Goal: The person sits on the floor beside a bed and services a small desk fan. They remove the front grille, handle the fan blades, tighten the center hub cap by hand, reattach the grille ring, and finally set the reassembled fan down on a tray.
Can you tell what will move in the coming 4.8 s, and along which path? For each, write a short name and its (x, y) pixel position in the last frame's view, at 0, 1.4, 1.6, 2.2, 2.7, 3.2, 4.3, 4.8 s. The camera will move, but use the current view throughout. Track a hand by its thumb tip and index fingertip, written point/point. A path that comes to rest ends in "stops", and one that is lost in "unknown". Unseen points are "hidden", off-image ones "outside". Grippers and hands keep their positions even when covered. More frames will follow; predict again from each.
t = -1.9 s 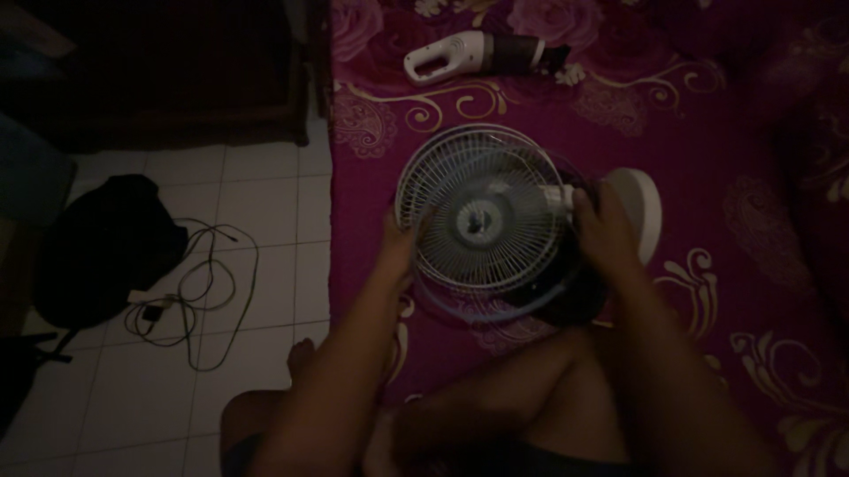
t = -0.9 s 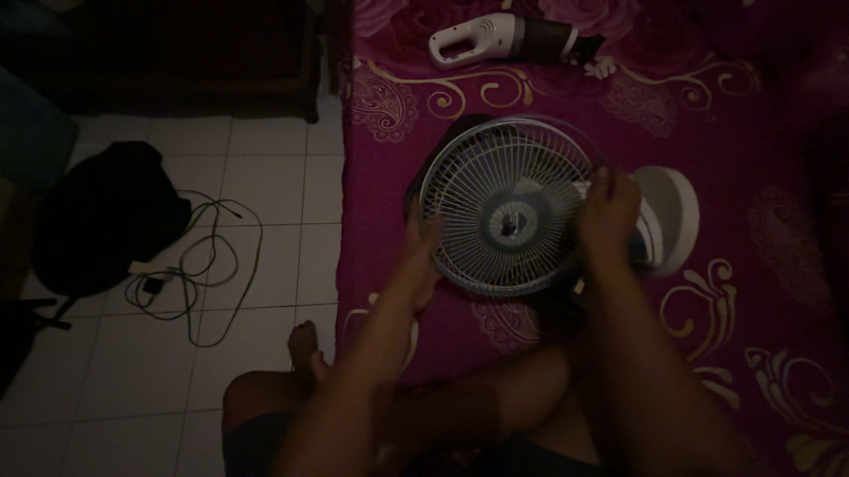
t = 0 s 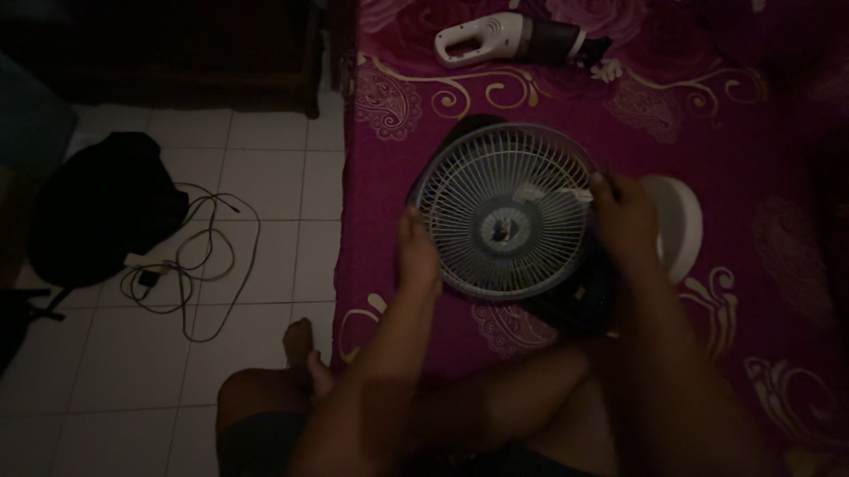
blue-gray grille ring: (508, 212) (500, 215) (501, 214) (491, 213) (488, 215) (491, 209) stops
left hand: (411, 211)/(420, 203) (401, 212)/(414, 207) (400, 209)/(409, 206) (396, 216)/(396, 217) (400, 251)/(404, 245) (421, 262)/(407, 239) (444, 267)/(437, 251) (447, 251)/(413, 232)
right hand: (596, 178)/(600, 179) (595, 216)/(597, 215) (584, 248)/(586, 242) (572, 252)/(565, 252) (540, 281)/(540, 262) (534, 282)/(534, 252) (540, 282)/(537, 256) (564, 261)/(572, 241)

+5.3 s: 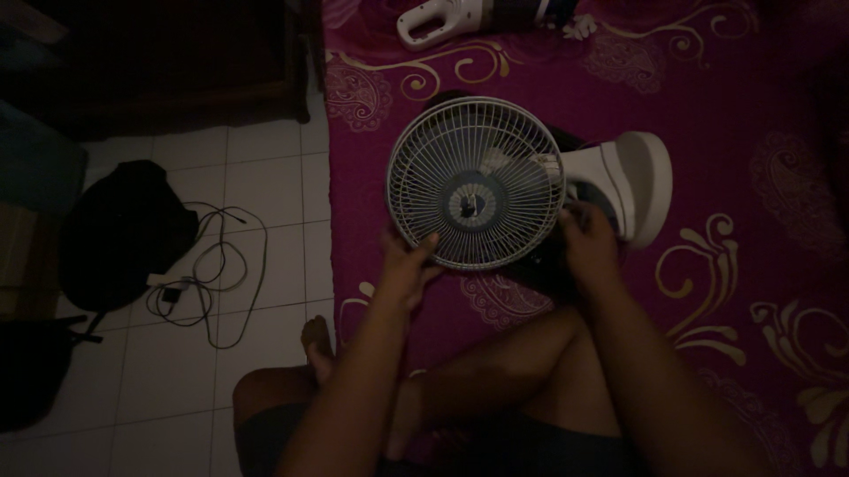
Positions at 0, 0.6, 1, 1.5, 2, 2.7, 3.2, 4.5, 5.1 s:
white desk fan with wire cage: (513, 184) (515, 184) (512, 184) (515, 183) (515, 178) (515, 176) (503, 173) (479, 200) (487, 197)
blue-gray grille ring: (476, 183) (478, 183) (478, 184) (482, 184) (481, 180) (480, 178) (468, 172) (440, 197) (447, 193)
black-handled screwdriver: hidden (586, 182) (575, 141) (566, 115) (568, 111) (602, 161) (628, 199) (590, 191) (594, 189)
left hand: (435, 234)/(398, 217) (436, 233)/(392, 215) (438, 235)/(392, 216) (439, 234)/(396, 212) (435, 225)/(396, 201) (434, 224)/(397, 199) (421, 214)/(389, 188) (398, 237)/(366, 209) (405, 234)/(371, 206)
right hand: (563, 212)/(568, 203) (574, 184)/(578, 167) (537, 100)/(534, 117) (543, 117)/(547, 113) (544, 113)/(547, 111) (613, 177)/(601, 174) (619, 191)/(611, 178) (576, 173)/(571, 195) (581, 170)/(569, 186)

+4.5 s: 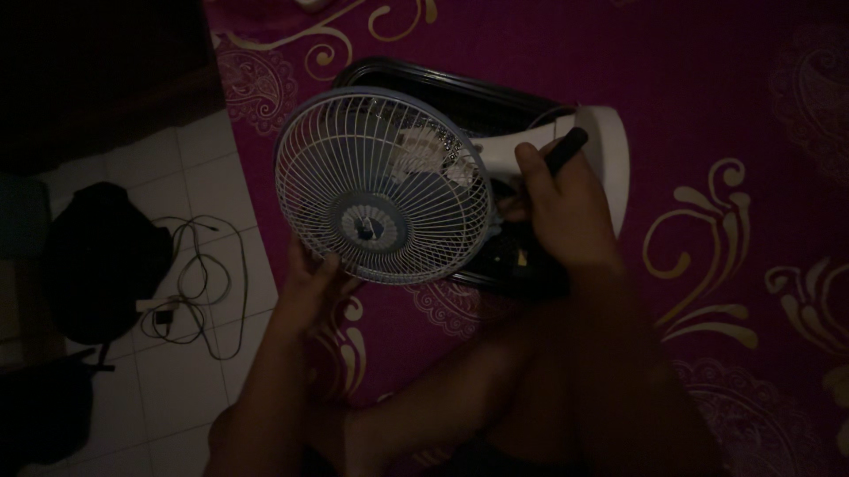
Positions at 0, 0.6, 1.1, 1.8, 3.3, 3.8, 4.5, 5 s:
white desk fan with wire cage: (431, 180) (437, 178) (437, 178) (436, 176) (434, 181) (436, 182) (441, 141) (434, 112)
blue-gray grille ring: (383, 186) (388, 182) (389, 183) (387, 182) (385, 188) (387, 188) (397, 144) (390, 117)
black-handled screwdriver: (547, 164) (552, 161) (548, 161) (548, 158) (542, 165) (519, 220) (615, 182) (516, 166)
left hand: (336, 249)/(304, 214) (340, 247)/(307, 212) (342, 245)/(306, 212) (341, 246)/(306, 209) (342, 251)/(308, 218) (343, 253)/(307, 218) (337, 197)/(317, 173) (331, 149)/(341, 143)
right hand: (524, 146)/(526, 170) (529, 141)/(522, 159) (525, 140)/(523, 160) (524, 137)/(525, 160) (519, 151)/(518, 165) (518, 236)/(519, 233) (583, 158)/(580, 157) (512, 169)/(523, 150)

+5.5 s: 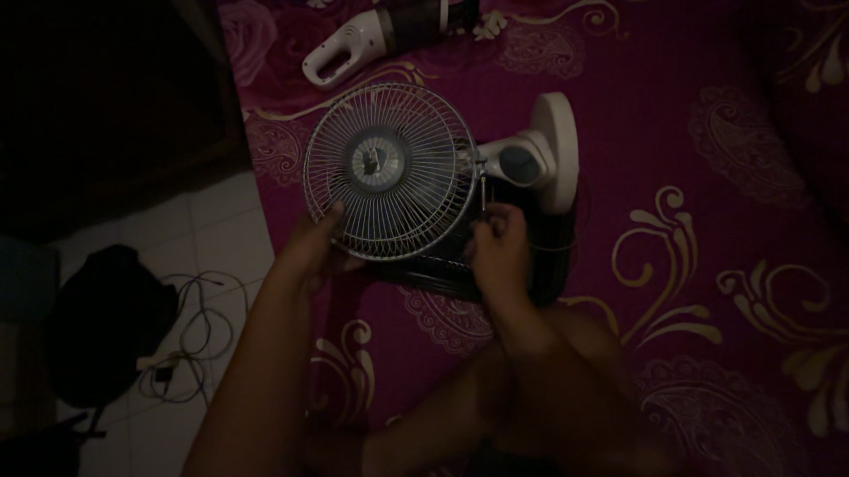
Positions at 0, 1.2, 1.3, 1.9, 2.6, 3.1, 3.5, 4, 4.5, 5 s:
white desk fan with wire cage: (426, 167) (426, 169) (426, 169) (424, 169) (425, 170) (424, 171) (424, 172) (428, 175) (432, 183) (435, 183)
blue-gray grille ring: (391, 172) (390, 173) (390, 173) (389, 174) (390, 172) (388, 174) (388, 175) (391, 177) (398, 193) (400, 192)
left hand: (340, 199)/(341, 199) (340, 202)/(335, 203) (341, 202)/(335, 202) (340, 203)/(334, 208) (342, 208)/(326, 205) (345, 217)/(309, 207) (350, 219)/(302, 202) (346, 223)/(299, 197) (368, 253)/(305, 211) (347, 224)/(307, 208)
right hand: (477, 222)/(486, 207) (476, 224)/(485, 209) (476, 225)/(484, 210) (469, 216)/(486, 206) (472, 215)/(473, 211) (467, 216)/(473, 214) (477, 212)/(472, 209) (482, 218)/(469, 229) (490, 216)/(493, 214) (489, 216)/(491, 215)

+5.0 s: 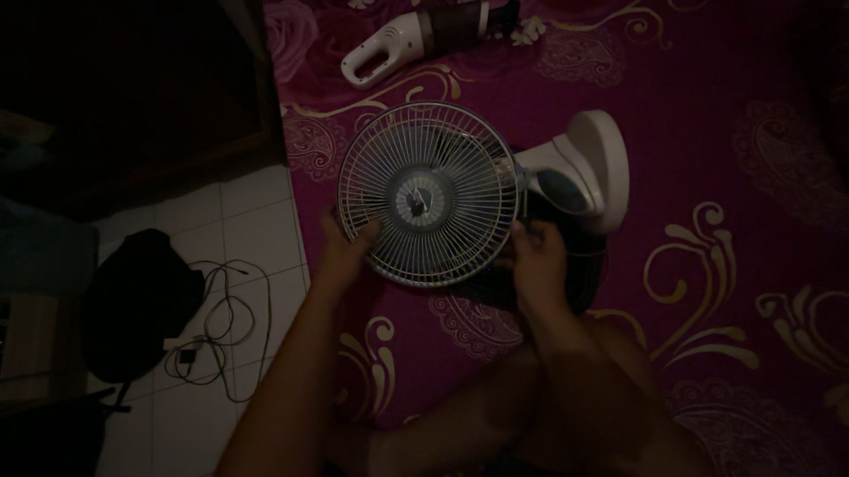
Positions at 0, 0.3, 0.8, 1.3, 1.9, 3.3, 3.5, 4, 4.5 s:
black-handled screwdriver: (525, 223) (523, 222) (522, 223) (532, 215) (535, 211) (529, 208) stops
left hand: (375, 223)/(336, 204) (373, 217)/(335, 195) (374, 227)/(332, 189) (379, 227)/(334, 182) (380, 225)/(333, 183) (377, 224)/(330, 185) (384, 225)/(340, 168) (416, 235)/(362, 142) (408, 233)/(369, 135)
right hand: (517, 223)/(519, 222) (515, 223)/(516, 222) (518, 224)/(512, 223) (530, 216)/(538, 214) (538, 212)/(536, 216) (529, 209)/(528, 220) (522, 216)/(538, 212) (523, 210)/(534, 205) (524, 209)/(533, 204)

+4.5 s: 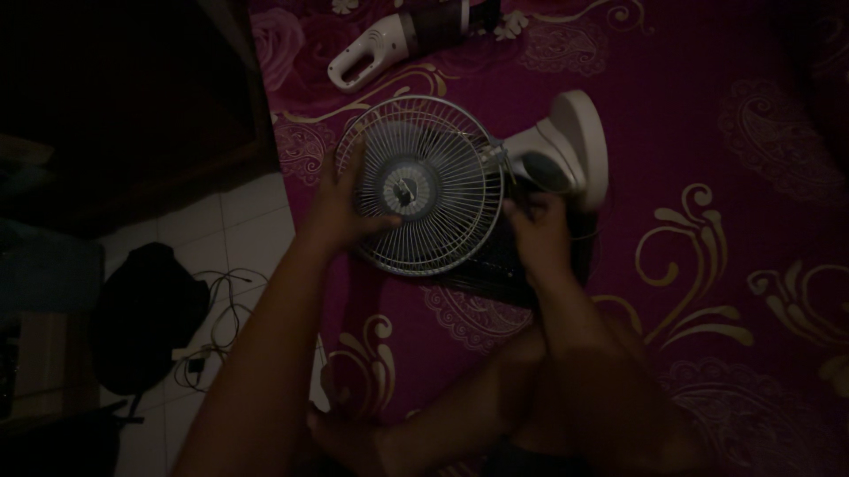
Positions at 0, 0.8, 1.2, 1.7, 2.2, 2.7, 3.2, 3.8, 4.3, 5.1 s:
left hand: (401, 229)/(357, 135) (396, 230)/(356, 135) (397, 230)/(354, 136) (398, 231)/(353, 137) (398, 230)/(352, 138) (397, 228)/(352, 136) (397, 228)/(352, 136) (398, 226)/(350, 136) (397, 225)/(325, 151) (372, 201)/(329, 173)
right hand: (514, 201)/(523, 195) (524, 198)/(522, 200) (527, 195)/(518, 206) (532, 192)/(521, 209) (528, 195)/(525, 205) (523, 197)/(528, 200) (529, 191)/(533, 195) (531, 190)/(529, 199) (538, 187)/(526, 203) (530, 195)/(538, 193)

